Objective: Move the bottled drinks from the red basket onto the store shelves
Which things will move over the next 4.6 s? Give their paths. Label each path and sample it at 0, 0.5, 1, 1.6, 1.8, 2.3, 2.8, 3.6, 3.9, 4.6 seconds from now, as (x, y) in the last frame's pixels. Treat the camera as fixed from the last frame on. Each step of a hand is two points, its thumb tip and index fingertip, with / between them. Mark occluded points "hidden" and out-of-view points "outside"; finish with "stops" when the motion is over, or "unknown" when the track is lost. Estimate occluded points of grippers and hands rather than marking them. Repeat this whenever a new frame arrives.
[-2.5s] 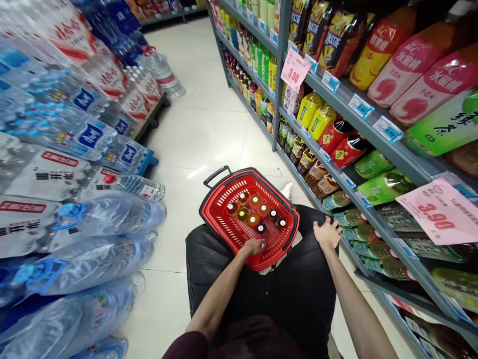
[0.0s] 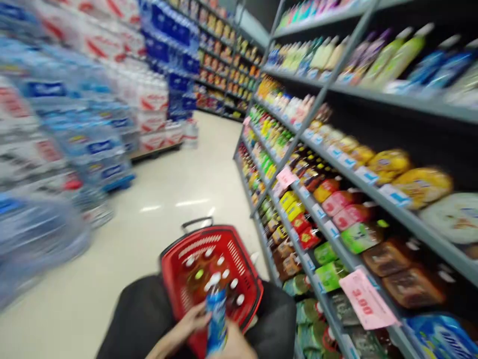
blue-label iced tea bottle: (217, 321) (217, 321) (217, 323) (217, 323) (217, 322) (217, 320) (224, 315) (225, 316) (219, 320) (215, 323)
left hand: (232, 268)/(230, 271) (213, 299)/(222, 316) (204, 298)/(219, 316) (204, 297)/(220, 314) (204, 297)/(220, 313) (202, 295)/(220, 311) (208, 298)/(213, 297) (209, 299)/(209, 295) (208, 299)/(206, 297) (207, 300)/(202, 299)
right hand: (219, 339)/(220, 300) outside/(219, 343) outside/(221, 339) outside/(222, 331) outside/(223, 329) outside/(228, 329) unknown

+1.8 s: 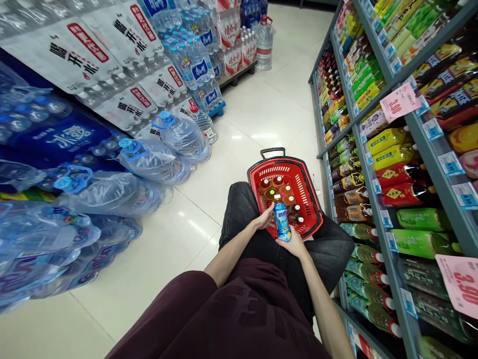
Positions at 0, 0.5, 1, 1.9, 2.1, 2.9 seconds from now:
left hand: (274, 201)/(284, 215) (273, 200)/(284, 214) (277, 204)/(280, 204) (278, 205)/(277, 202) (277, 204)/(275, 202) (277, 204)/(273, 202)

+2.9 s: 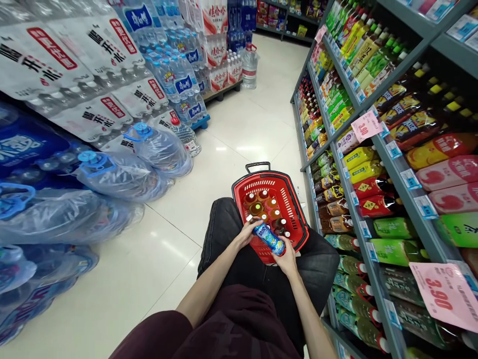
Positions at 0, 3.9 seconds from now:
left hand: (263, 221)/(259, 219) (235, 197)/(225, 192)
right hand: (275, 252)/(278, 237) (323, 240)/(321, 237)

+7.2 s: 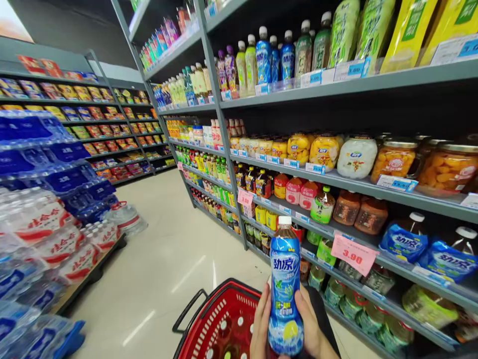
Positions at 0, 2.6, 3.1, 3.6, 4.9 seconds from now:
blue-label iced tea bottle: (285, 289) hidden hidden (292, 305) (282, 320)

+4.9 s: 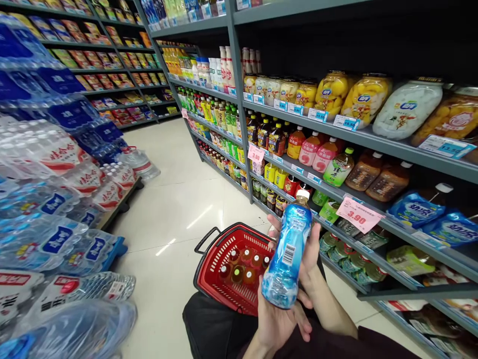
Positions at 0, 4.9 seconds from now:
blue-label iced tea bottle: (288, 251) outside
left hand: (266, 276)/(299, 286) (209, 312)/(209, 306)
right hand: (315, 217)/(280, 207) (298, 256)/(296, 251)

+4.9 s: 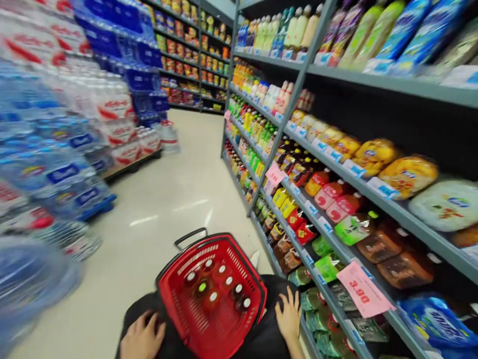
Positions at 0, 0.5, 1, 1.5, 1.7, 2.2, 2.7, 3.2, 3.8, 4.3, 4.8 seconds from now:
dark green-label tea bottle: (243, 304) (243, 304) (243, 304) (245, 302) (246, 303) (243, 308) (228, 335) (227, 310) (268, 314) (270, 276) (283, 281)
left hand: (157, 326)/(160, 318) (165, 316)/(139, 318) (165, 315)/(141, 315) (165, 315)/(142, 315) (165, 314)/(142, 314) (164, 314)/(142, 314) (162, 315)/(139, 316) (188, 331)/(196, 300) (267, 355)/(269, 306) (279, 324)/(273, 287) (277, 326)/(266, 286)
right hand: (279, 304)/(278, 296) (283, 307)/(284, 300) (280, 304)/(282, 297) (252, 306)/(253, 297) (249, 312)/(251, 301) (246, 318)/(245, 313) (232, 342)/(228, 339) (230, 320)/(225, 318) (275, 299)/(266, 273) (254, 305)/(264, 268) (272, 290)/(274, 267)

